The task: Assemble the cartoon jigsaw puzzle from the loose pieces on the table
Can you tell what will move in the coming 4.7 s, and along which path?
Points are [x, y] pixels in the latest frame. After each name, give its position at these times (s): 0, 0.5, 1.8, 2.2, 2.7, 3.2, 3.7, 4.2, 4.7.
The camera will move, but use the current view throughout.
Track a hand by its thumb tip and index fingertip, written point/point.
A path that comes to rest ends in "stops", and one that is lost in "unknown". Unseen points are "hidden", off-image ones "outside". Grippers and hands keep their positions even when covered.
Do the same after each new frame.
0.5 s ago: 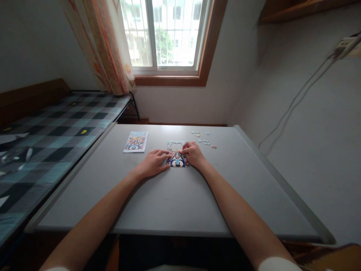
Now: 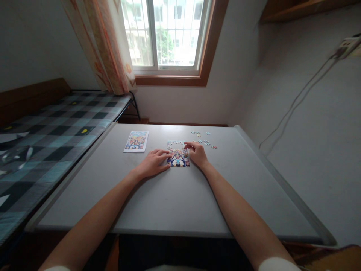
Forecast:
right hand: [191, 148]/[182, 145] [190, 150]/[181, 149] [187, 151]/[179, 151] [189, 148]/[181, 148] [190, 150]/[186, 154] stops

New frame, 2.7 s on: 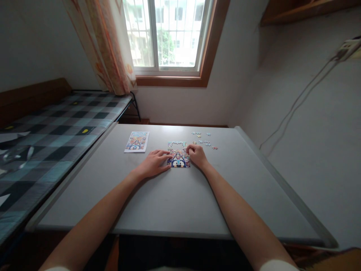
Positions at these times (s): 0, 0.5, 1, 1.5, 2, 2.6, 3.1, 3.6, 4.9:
right hand: [191, 150]/[187, 154] [190, 150]/[187, 154] [190, 151]/[187, 154] [190, 151]/[186, 154] [190, 151]/[186, 154] [190, 151]/[185, 154] [190, 151]/[186, 154] [190, 151]/[186, 154] [195, 139]/[197, 138]

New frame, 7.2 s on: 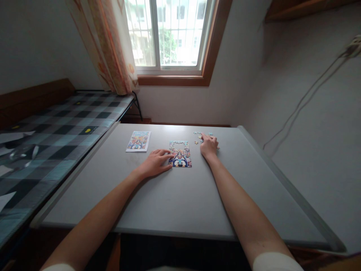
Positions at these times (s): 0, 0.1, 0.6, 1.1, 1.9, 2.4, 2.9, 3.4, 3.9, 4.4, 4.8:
yellowish jigsaw piece: [200, 136] [200, 136] [200, 136] [200, 136] [199, 137] [194, 136] [190, 139] [178, 146] stops
right hand: [205, 142]/[201, 134] [206, 142]/[203, 132] [205, 142]/[199, 140] [200, 139]/[201, 138] [199, 138]/[200, 137] [194, 136]/[193, 135] [192, 138]/[191, 139] [178, 145]/[177, 146] stops

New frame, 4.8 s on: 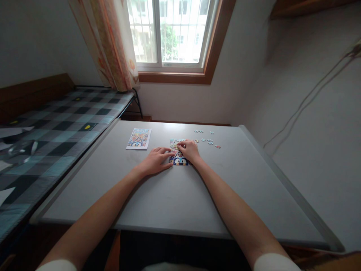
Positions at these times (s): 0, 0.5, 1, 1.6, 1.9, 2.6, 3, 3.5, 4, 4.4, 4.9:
right hand: [178, 145]/[177, 146] [178, 146]/[177, 146] [177, 146]/[177, 146] [181, 147]/[176, 147] [178, 148]/[173, 149] [177, 149]/[173, 149] [189, 145]/[184, 143] [185, 148]/[181, 147] stops

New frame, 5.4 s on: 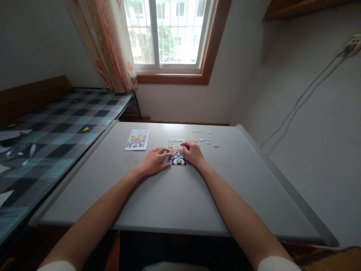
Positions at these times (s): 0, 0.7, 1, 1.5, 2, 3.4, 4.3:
right hand: [185, 146]/[180, 146] [217, 146]/[218, 144] [216, 146]/[216, 145] [216, 146]/[215, 145] [220, 147]/[216, 144] [213, 143]/[210, 141] [216, 141]/[210, 138]

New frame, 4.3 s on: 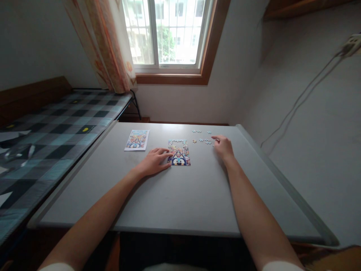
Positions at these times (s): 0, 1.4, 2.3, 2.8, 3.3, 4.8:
reddish-orange jigsaw piece: [215, 146] [215, 146] [215, 146] [214, 146] [206, 142] [177, 145]
right hand: [216, 141]/[210, 138] [216, 146]/[216, 146] [216, 146]/[216, 145] [215, 147]/[215, 147] [206, 143]/[209, 142] [179, 145]/[176, 146]

